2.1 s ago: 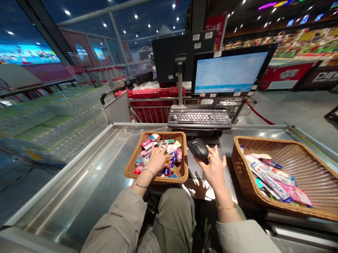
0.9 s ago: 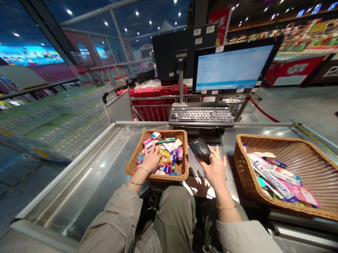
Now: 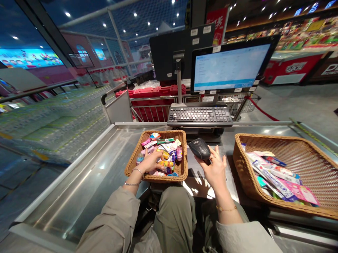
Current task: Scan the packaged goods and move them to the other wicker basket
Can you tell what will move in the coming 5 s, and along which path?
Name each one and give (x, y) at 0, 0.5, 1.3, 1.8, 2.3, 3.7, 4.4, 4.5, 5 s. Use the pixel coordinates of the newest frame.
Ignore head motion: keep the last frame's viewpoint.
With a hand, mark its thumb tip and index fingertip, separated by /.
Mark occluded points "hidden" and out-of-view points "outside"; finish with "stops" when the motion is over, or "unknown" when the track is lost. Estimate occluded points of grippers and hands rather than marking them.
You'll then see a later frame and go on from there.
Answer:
black barcode scanner: (200, 148) (200, 149) (194, 150) (192, 151) (192, 152) (200, 151) (219, 145) (222, 145) (242, 146)
yellow candy tube: (166, 164) (164, 149) (173, 141) (174, 139) (175, 139) (181, 136) (197, 134) (200, 135) (219, 136)
left hand: (164, 168)/(163, 162) (165, 153)/(162, 150) (171, 143)/(172, 144) (171, 141)/(172, 142) (171, 140)/(173, 142) (175, 140)/(177, 141) (190, 138)/(193, 139) (193, 138)/(195, 139) (210, 139)/(212, 140)
right hand: (197, 156)/(200, 155) (198, 156)/(201, 153) (194, 159)/(196, 156) (194, 159)/(195, 158) (195, 159)/(196, 158) (201, 158)/(202, 154) (217, 154)/(220, 152) (220, 154)/(222, 152) (234, 154)/(244, 147)

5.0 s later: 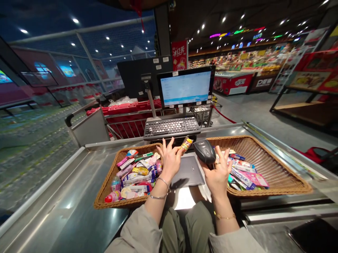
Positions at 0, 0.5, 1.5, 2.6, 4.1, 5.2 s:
black barcode scanner: (205, 152) (218, 151) (255, 157) (173, 152) (162, 160) (165, 161)
yellow candy tube: (185, 145) (197, 143) hidden (242, 177) stops
left hand: (181, 149)/(183, 150) (195, 147)/(196, 150) (226, 143)/(219, 137) (145, 163)/(142, 155) (144, 160)/(141, 159) (142, 161)/(142, 154)
right hand: (200, 160)/(207, 152) (211, 158)/(222, 150) (244, 157)/(254, 160) (170, 160)/(175, 158) (160, 166)/(164, 164) (164, 169)/(168, 165)

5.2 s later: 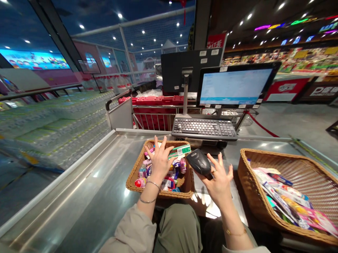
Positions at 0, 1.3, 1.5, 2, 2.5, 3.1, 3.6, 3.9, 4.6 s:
black barcode scanner: (199, 162) (201, 164) (201, 164) (201, 164) (201, 164) (201, 165) (203, 164) (207, 164) (218, 164)
green gum pack: (180, 151) (185, 151) (186, 151) (186, 150) (186, 151) (186, 150) (187, 150) (190, 150) (198, 151)
left hand: (173, 156)/(173, 149) (180, 156)/(179, 148) (180, 156)/(179, 148) (180, 156)/(179, 148) (181, 156)/(180, 148) (180, 155)/(179, 148) (182, 156)/(181, 148) (184, 155)/(183, 148) (195, 156)/(191, 150)
right hand: (198, 171)/(201, 167) (203, 173)/(204, 170) (203, 172)/(204, 169) (204, 172)/(205, 170) (203, 173)/(205, 171) (203, 173)/(205, 172) (204, 172)/(207, 173) (208, 172)/(210, 172) (220, 173)/(220, 169)

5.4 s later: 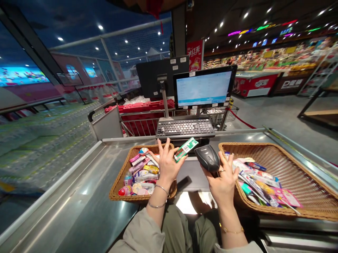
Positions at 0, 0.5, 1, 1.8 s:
black barcode scanner: (208, 158) (219, 159) (240, 160) (267, 168)
green gum pack: (186, 148) (194, 147) (208, 146) (231, 151)
left hand: (184, 155)/(179, 150) (193, 154)/(188, 149) (207, 154)/(201, 149) (227, 157)/(222, 149)
right hand: (205, 167)/(209, 163) (213, 166)/(222, 157) (228, 164)/(246, 159) (250, 167)/(275, 170)

